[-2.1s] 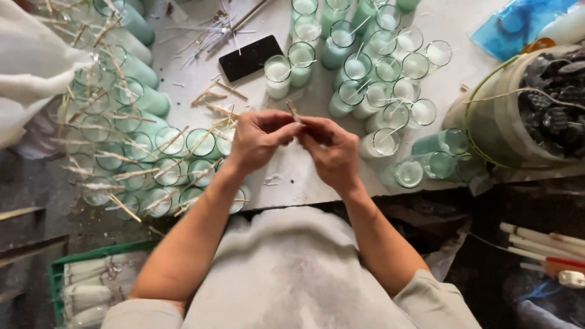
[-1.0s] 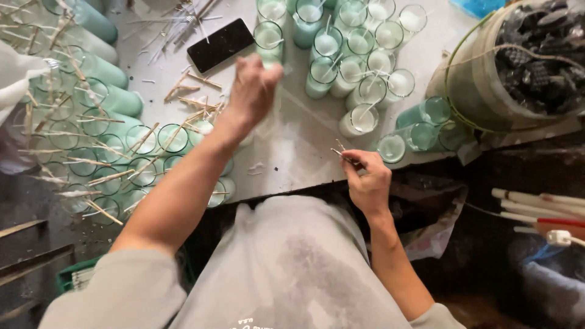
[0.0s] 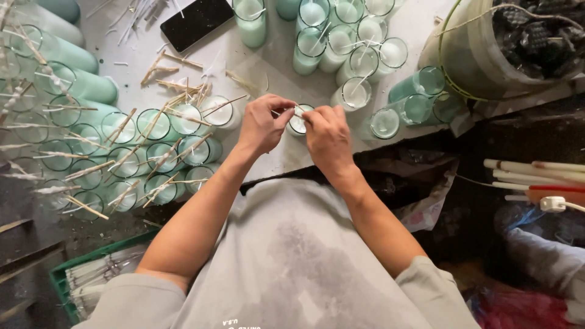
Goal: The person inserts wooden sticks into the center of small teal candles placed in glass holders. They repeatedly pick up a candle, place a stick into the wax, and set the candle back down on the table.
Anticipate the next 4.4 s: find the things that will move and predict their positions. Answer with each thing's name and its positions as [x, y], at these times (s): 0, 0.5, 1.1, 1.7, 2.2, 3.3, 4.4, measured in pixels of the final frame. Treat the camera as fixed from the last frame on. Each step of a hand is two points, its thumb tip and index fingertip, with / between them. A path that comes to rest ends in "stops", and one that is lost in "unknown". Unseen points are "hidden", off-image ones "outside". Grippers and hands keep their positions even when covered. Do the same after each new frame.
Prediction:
pale candle in glass: [299, 120] [299, 120] [300, 120] [225, 142] [220, 136] stops
split wooden stick: [301, 111] [291, 101] [299, 119] [223, 143] [221, 134] stops
split wooden stick: hidden hidden hidden hidden hidden [322, 116] [291, 105]
left hand: [293, 110]/[296, 105] [288, 112]/[293, 107] [272, 100]/[260, 96] [127, 76]/[125, 73] [230, 82]/[239, 72] [283, 67]/[282, 42] [289, 109]/[294, 87]
right hand: [308, 121]/[305, 117] [290, 104]/[292, 102] [296, 139]/[293, 133] [226, 150]/[226, 156] [277, 150]/[275, 144] [323, 135]/[329, 124] [308, 119]/[297, 108]

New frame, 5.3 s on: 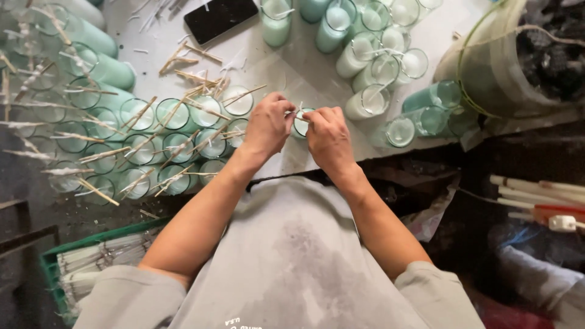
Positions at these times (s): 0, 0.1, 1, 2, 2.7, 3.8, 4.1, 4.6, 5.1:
teal candle in glass: [303, 123] [303, 123] [303, 123] [252, 168] stops
white candle in glass: [370, 101] [370, 101] [370, 101] [370, 101] [370, 101] [370, 101] [368, 103] [321, 144] [320, 142]
split wooden stick: [301, 113] [305, 118] [311, 123] [252, 170] [257, 168] stops
split wooden stick: hidden hidden hidden [196, 53] [278, 55] [397, 133] [422, 154] [394, 152] [356, 150]
left hand: [295, 115]/[296, 111] [295, 113]/[298, 113] [290, 112]/[284, 105] [195, 47]/[200, 49] [296, 70]/[293, 58] [370, 134]/[377, 120] [357, 116]/[360, 115] [319, 155]/[325, 139] [320, 133]/[321, 129]
right hand: [311, 125]/[305, 117] [304, 124]/[306, 114] [308, 127]/[315, 121] [252, 178]/[243, 173] [287, 89]/[293, 85] [377, 144]/[378, 135] [403, 161]/[404, 154] [381, 163]/[383, 156] [349, 153]/[347, 147]

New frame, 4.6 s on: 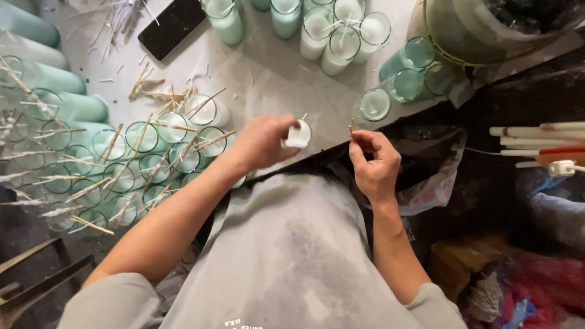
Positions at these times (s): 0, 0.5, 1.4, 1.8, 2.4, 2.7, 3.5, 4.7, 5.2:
white candle in glass: [296, 134] [294, 133] [294, 133] [288, 127] [233, 105] stops
pale green candle in glass: [342, 48] [342, 48] [342, 48] [342, 48] [342, 48] [342, 48] [342, 48] [342, 48] [334, 65]
split wooden stick: [352, 132] [318, 135] [297, 129] [290, 122] [243, 106] [235, 106] stops
split wooden stick: hidden hidden hidden hidden hidden hidden [273, 84] [333, 106] [360, 131]
left hand: [294, 147]/[296, 129] [290, 123]/[291, 120] [278, 126]/[279, 120] [189, 66]/[181, 69] [163, 96]/[161, 87] [111, 56]/[123, 61] [264, 71]/[260, 62] [270, 57]/[271, 66] [322, 84]/[321, 89]
right hand: [353, 143]/[354, 135] [318, 139]/[314, 134] [294, 132]/[295, 131] [287, 139]/[288, 142] [236, 119]/[231, 114] [242, 100]/[241, 91] [279, 92]/[265, 75] [330, 120]/[336, 96] [354, 141]/[363, 125]

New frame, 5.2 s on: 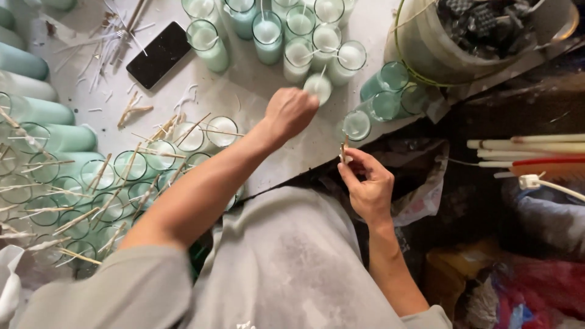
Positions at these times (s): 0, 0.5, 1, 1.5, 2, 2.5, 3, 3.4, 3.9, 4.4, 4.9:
pale green candle in glass: [317, 90] [295, 142] [288, 144] [288, 144] [288, 144] [289, 142] [240, 163] [232, 164] stops
split wooden stick: [344, 154] [320, 150] [286, 137] [281, 134] [283, 134] [289, 142] [237, 164] stops
left hand: [307, 108]/[306, 112] [299, 135]/[298, 124] [279, 140]/[281, 137] [275, 138]/[283, 136] [274, 136]/[282, 134] [249, 106]/[235, 109] [119, 84]/[116, 80] [172, 131]/[159, 117] [165, 117]/[164, 108] [223, 125]/[214, 102] [194, 112]/[192, 109]
right hand: [339, 163]/[346, 148] [326, 158]/[322, 153] [295, 143]/[289, 143] [281, 134]/[280, 133] [281, 135]/[280, 134] [294, 155]/[286, 157] [254, 162]/[246, 174] [261, 169]/[258, 167] [284, 152]/[283, 150] [212, 114]/[214, 108] [227, 132]/[226, 122]

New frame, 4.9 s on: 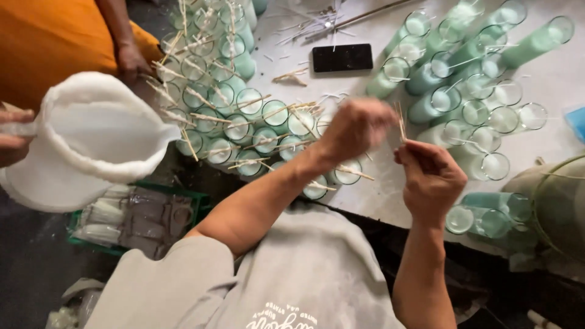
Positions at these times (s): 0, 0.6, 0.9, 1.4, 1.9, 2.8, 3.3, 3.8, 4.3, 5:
white candle in glass: [445, 134] [445, 134] [445, 134] [451, 141] [401, 200] [396, 199] [396, 199] [400, 199] [356, 203] [342, 196]
split wooden stick: [401, 125] [423, 180] [428, 176] [429, 219] [425, 234] [387, 188] [392, 183] [399, 198] [354, 202] [349, 194]
left hand: [386, 118]/[387, 114] [441, 162]/[438, 149] [436, 173]/[444, 164] [445, 153]/[453, 156] [394, 223]/[405, 213] [388, 186]/[387, 184] [387, 185]/[389, 191] [398, 184]/[392, 172] [316, 52]/[307, 57] [309, 113]/[316, 95]
right hand: [400, 148]/[411, 142] [427, 195]/[435, 183] [440, 192]/[445, 184] [443, 230]/[447, 229] [440, 247]/[443, 243] [400, 199]/[400, 196] [405, 186]/[406, 181] [399, 210]/[408, 206] [372, 205]/[368, 213] [372, 208]/[367, 205]

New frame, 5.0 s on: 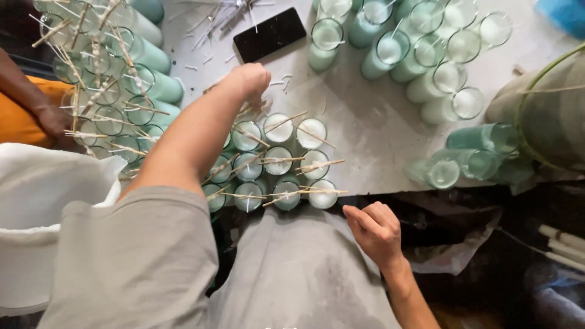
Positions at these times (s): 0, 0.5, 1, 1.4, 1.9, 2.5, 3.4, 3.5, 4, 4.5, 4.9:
blue-teal candle in glass: [386, 53] [386, 53] [386, 53] [387, 60] [384, 167] [385, 173] [385, 173] [384, 175] [362, 137] [341, 128] [341, 128]
split wooden stick: hidden [236, 93] [403, 151] [426, 177] [425, 204] [402, 182] [389, 180] [393, 182] [367, 142] [351, 133] [351, 133]
left hand: [258, 115]/[259, 91] [248, 89]/[246, 74] [402, 136]/[405, 130] [390, 78]/[395, 66] [380, 181]/[383, 184] [378, 167]/[377, 171] [375, 166]/[380, 155] [381, 158]/[382, 147] [215, 83]/[217, 75] [251, 115]/[254, 105] [246, 73]/[248, 83]
right hand: [350, 208]/[344, 207] [373, 200]/[374, 199] [402, 158]/[405, 146] [430, 185]/[428, 178] [426, 214]/[428, 207] [414, 198]/[408, 191] [389, 182]/[396, 182] [380, 195]/[387, 183] [366, 154]/[365, 149] [354, 153]/[351, 146] [394, 160]/[397, 156]

